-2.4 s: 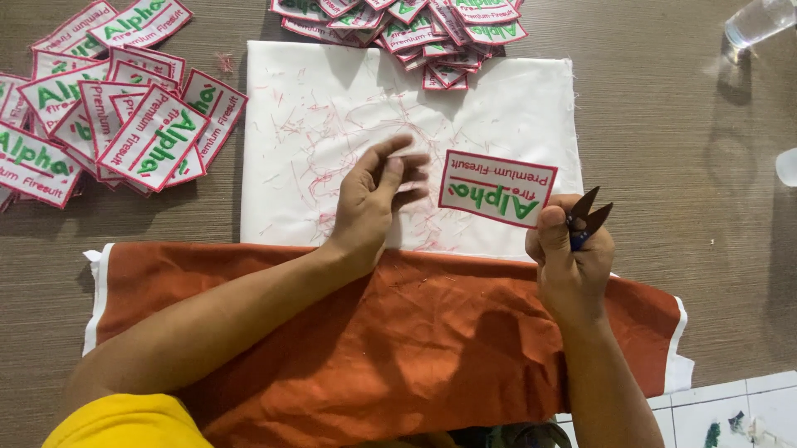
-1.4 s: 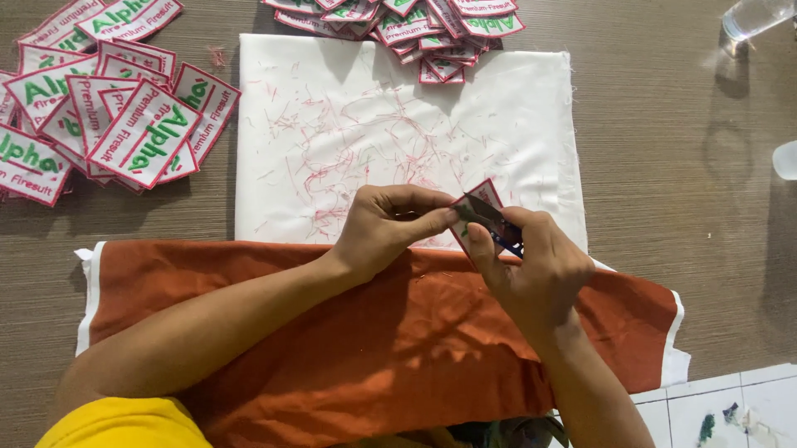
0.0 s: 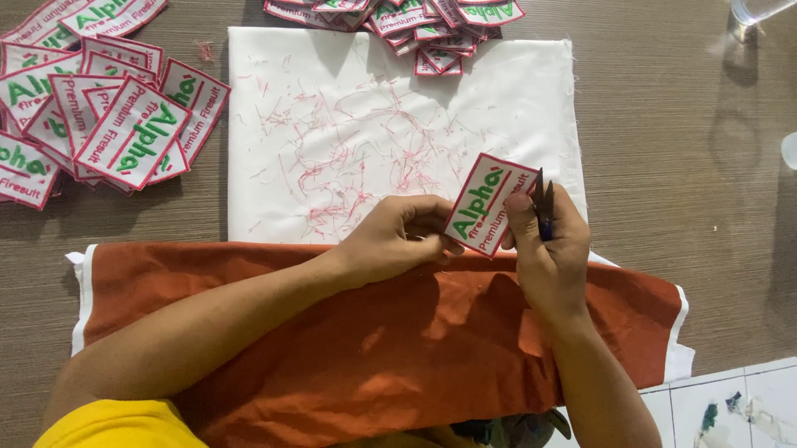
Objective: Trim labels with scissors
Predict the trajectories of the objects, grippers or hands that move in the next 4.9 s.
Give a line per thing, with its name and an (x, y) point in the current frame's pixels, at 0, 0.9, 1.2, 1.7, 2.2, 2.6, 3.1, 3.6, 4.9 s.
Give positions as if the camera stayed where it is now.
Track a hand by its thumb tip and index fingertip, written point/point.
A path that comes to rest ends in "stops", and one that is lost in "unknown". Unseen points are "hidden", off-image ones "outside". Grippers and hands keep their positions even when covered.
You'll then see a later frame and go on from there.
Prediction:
black thread snips with blue handle: (544, 210) (528, 212) (527, 221) (523, 207) (494, 217) (519, 223) (500, 224) (529, 222) (510, 227)
white Alpha label with red border: (491, 205) (475, 175) (453, 156) (432, 138) (458, 161) (466, 199) (460, 225) (461, 229) (444, 235)
left hand: (451, 243)/(474, 220) (454, 208)/(462, 202) (447, 195)/(447, 188) (438, 181)/(435, 178) (435, 181)/(437, 171) (442, 187)/(456, 195) (455, 202)/(456, 186) (447, 208)/(451, 195) (442, 206)/(457, 191)
right hand: (524, 196)/(509, 198) (516, 208)/(524, 191) (478, 220)/(492, 211) (517, 207)/(503, 208) (474, 218)/(496, 207) (491, 208)/(496, 209) (483, 222)/(506, 218) (507, 215)/(521, 219) (492, 222)/(519, 229)

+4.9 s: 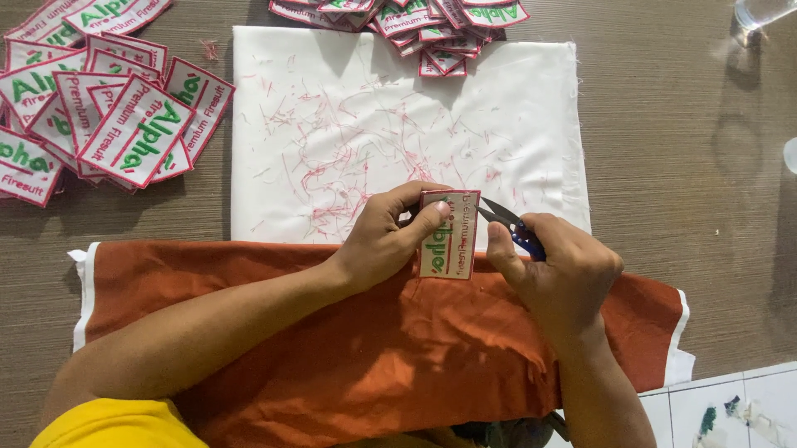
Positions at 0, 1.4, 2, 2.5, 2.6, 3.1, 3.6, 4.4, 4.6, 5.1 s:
black thread snips with blue handle: (513, 227) (528, 222) (573, 354) (497, 224) (511, 268) (489, 220) (504, 215) (494, 219) stops
white Alpha label with red border: (447, 234) (465, 246) (436, 178) (432, 170) (427, 162) (432, 160) (422, 156) (436, 164) stops
left hand: (445, 205)/(460, 190) (464, 223)/(476, 211) (409, 159)/(419, 160) (431, 175)/(413, 151) (426, 168)/(407, 149) (431, 167)/(410, 153) (418, 160)/(400, 149) (441, 192)/(416, 158) stops
right hand: (495, 221)/(521, 228) (504, 204)/(494, 211) (549, 380)/(530, 377) (464, 230)/(459, 239) (476, 265)/(467, 282) (452, 222)/(445, 218) (493, 214)/(492, 221) (472, 222)/(494, 221) (474, 230)/(501, 232) (474, 224)/(502, 226)

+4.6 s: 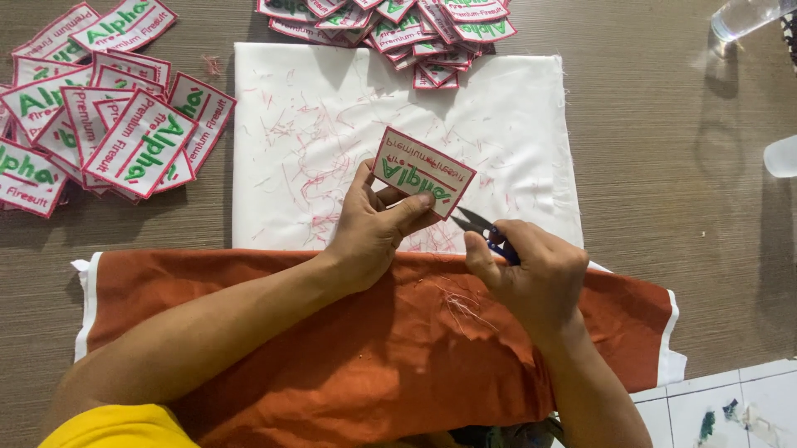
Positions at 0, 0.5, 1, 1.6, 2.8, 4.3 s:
black thread snips with blue handle: (488, 233) (487, 229) (495, 233) (547, 220) (499, 233) (492, 222)
white Alpha label with red border: (423, 173) (426, 174) (431, 178) (445, 227) (454, 203) (441, 214)
left hand: (430, 198)/(402, 166) (434, 199)/(407, 167) (432, 202)/(411, 169) (450, 254)/(420, 219) (446, 209)/(445, 189) (437, 230)/(446, 204)
right hand: (467, 238)/(493, 239) (466, 232)/(494, 234) (481, 227)/(493, 242) (525, 211)/(499, 213) (466, 230)/(473, 237) (474, 225)/(496, 206)

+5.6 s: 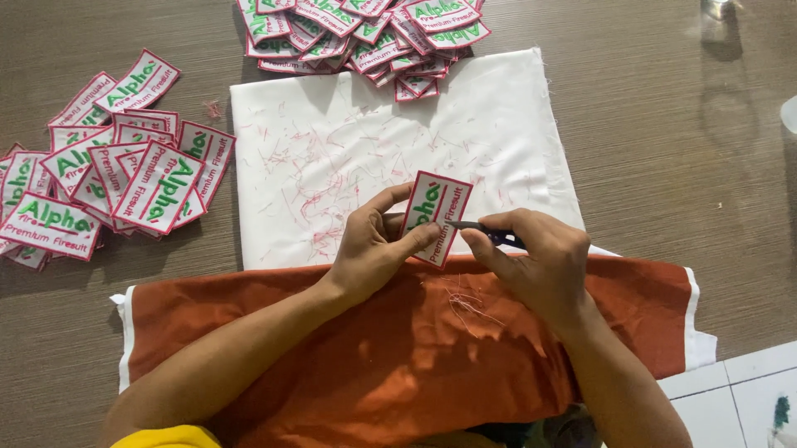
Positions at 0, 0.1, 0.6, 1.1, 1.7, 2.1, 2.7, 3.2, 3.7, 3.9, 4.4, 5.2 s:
black thread snips with blue handle: (489, 233) (487, 231) (488, 234) (507, 219) (487, 219) (478, 220) (484, 230) (481, 229) (488, 245) (492, 237) (479, 239) (515, 210)
white Alpha label with red border: (435, 219) (435, 218) (444, 226) (423, 182) (425, 185) (441, 192) (442, 198) (445, 197) (438, 227) (442, 219) (411, 181) (458, 201)
left hand: (440, 232)/(433, 185) (441, 229)/(434, 183) (448, 239)/(449, 217) (441, 219)/(437, 205) (435, 225)/(436, 216) (434, 224)/(440, 220) (435, 226)/(441, 232) (433, 226)/(438, 229) (455, 245)/(451, 208) (370, 175)/(425, 179) (424, 203)/(421, 199) (395, 192)/(409, 185)
right hand: (467, 230)/(482, 220) (463, 233)/(481, 213) (451, 226)/(462, 218) (479, 204)/(472, 211) (465, 222)/(492, 203) (455, 223)/(487, 207) (465, 226)/(480, 222) (458, 227)/(480, 219) (453, 237)/(455, 248) (451, 224)/(449, 239) (458, 235)/(459, 250) (492, 204)/(484, 217)

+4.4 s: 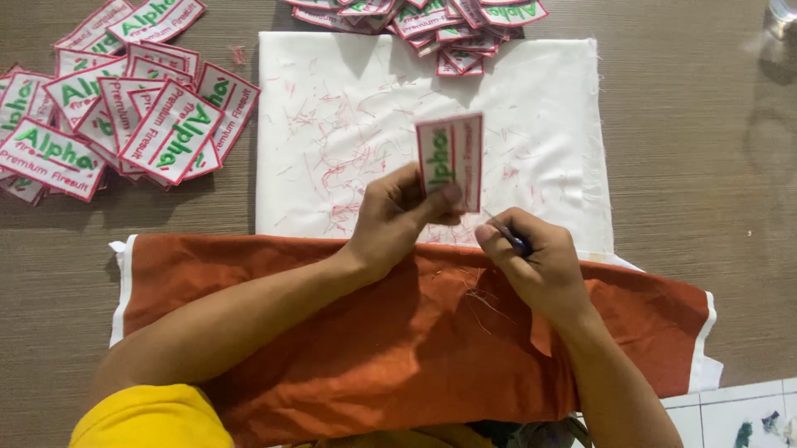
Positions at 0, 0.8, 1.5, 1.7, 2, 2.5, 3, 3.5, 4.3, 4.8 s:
black thread snips with blue handle: (508, 234) (554, 209) (594, 193) (637, 133) (617, 77) (572, 67) (453, 29) outside (568, 19) (638, 34)
white Alpha label with red border: (450, 164) (495, 192) (525, 172) (564, 116) (547, 65) (512, 70) (377, 70) (224, 151) stops
white Alpha label with red border: outside outside outside outside outside outside outside outside outside (582, 18)
left hand: (461, 190)/(457, 185) (432, 174)/(446, 168) (465, 198)/(459, 192) (495, 289)/(516, 276) (479, 378)/(529, 323) (558, 396)/(578, 386) (551, 348)/(583, 353) (557, 390)/(581, 384) (569, 366)/(560, 374) (571, 231)/(583, 246)
right hand: (487, 228)/(485, 243) (529, 200)/(518, 212) (566, 179)/(566, 192) (607, 120)/(606, 132) (588, 69)/(585, 79) (549, 65)/(553, 84) (419, 47)/(434, 16) outside (493, 4)/outside (610, 14)/(599, 31)

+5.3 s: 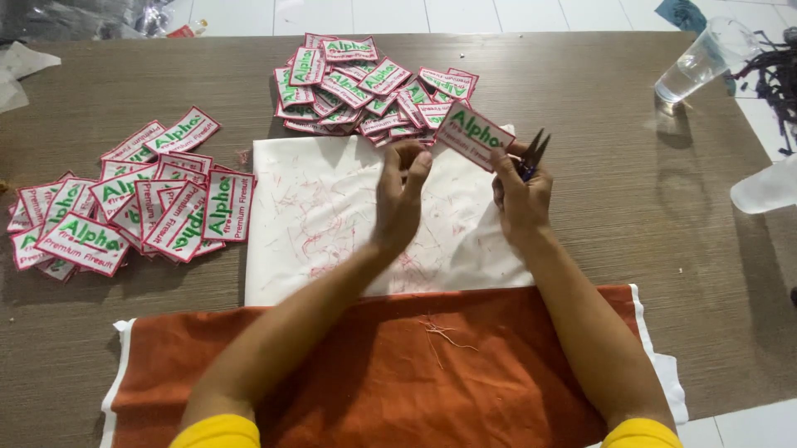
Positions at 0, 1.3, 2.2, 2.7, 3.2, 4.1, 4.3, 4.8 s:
black thread snips with blue handle: (532, 158) (487, 184) (482, 196) (479, 196) (478, 199) (499, 197) (500, 197) hidden
white Alpha label with red border: (474, 137) (430, 170) (424, 186) (424, 179) (423, 187) (426, 194) (431, 194) (427, 181)
left hand: (428, 154)/(423, 151) (443, 187)/(440, 187) (446, 191)/(452, 193) (438, 187)/(444, 180) (442, 186)/(450, 179) (443, 190)/(452, 186) (446, 192)/(455, 187) (441, 188)/(442, 170)
right hand: (495, 148)/(500, 148) (478, 193)/(484, 178) (464, 194)/(484, 189) (461, 196)/(482, 191) (461, 194)/(480, 189) (482, 181)/(491, 191) (470, 186)/(471, 194) (512, 167)/(503, 187)

